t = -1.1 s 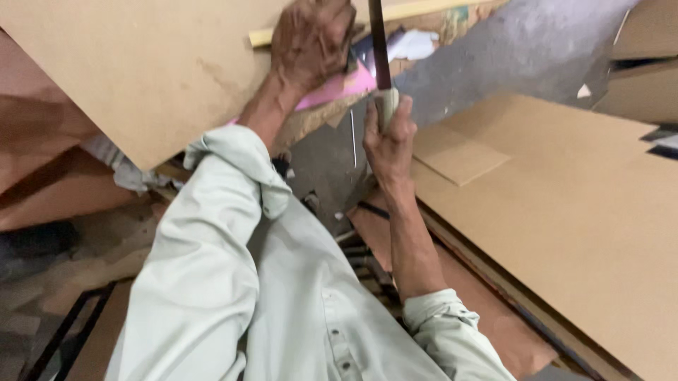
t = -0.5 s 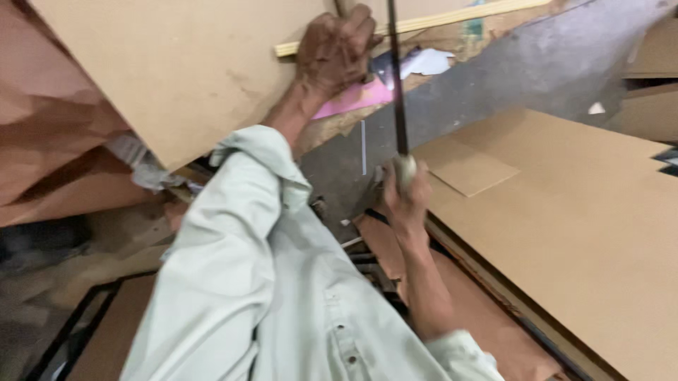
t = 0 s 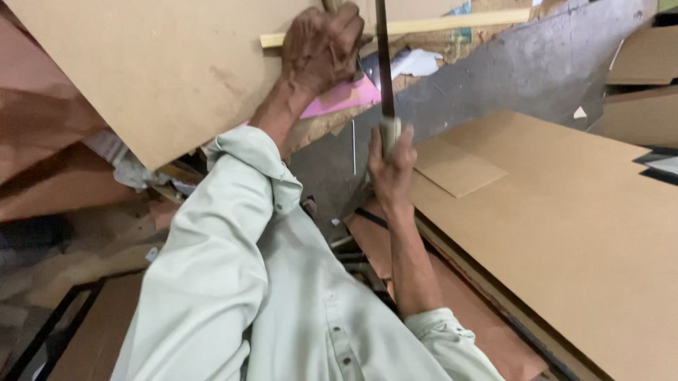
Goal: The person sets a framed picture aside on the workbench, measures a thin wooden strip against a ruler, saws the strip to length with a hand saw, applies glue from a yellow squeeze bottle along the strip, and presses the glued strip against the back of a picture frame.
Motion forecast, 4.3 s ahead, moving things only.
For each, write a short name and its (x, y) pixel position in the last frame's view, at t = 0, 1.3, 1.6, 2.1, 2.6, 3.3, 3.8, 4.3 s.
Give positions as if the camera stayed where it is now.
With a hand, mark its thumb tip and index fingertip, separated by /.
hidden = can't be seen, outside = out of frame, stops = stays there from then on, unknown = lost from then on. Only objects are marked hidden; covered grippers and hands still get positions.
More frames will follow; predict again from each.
left hand: (360, 37)/(347, 38) (366, 26)/(352, 24) (367, 23)/(350, 25) (371, 22)/(355, 19) (364, 20)/(345, 28) (369, 12)/(352, 15) (358, 10)/(348, 15) (352, 11)/(344, 15)
right hand: (376, 144)/(386, 141) (382, 151)/(392, 147) (389, 169)/(402, 164) (384, 135)/(403, 124) (389, 169)/(400, 160) (386, 143)/(391, 133) (388, 167)/(400, 157) (392, 129)/(387, 133)

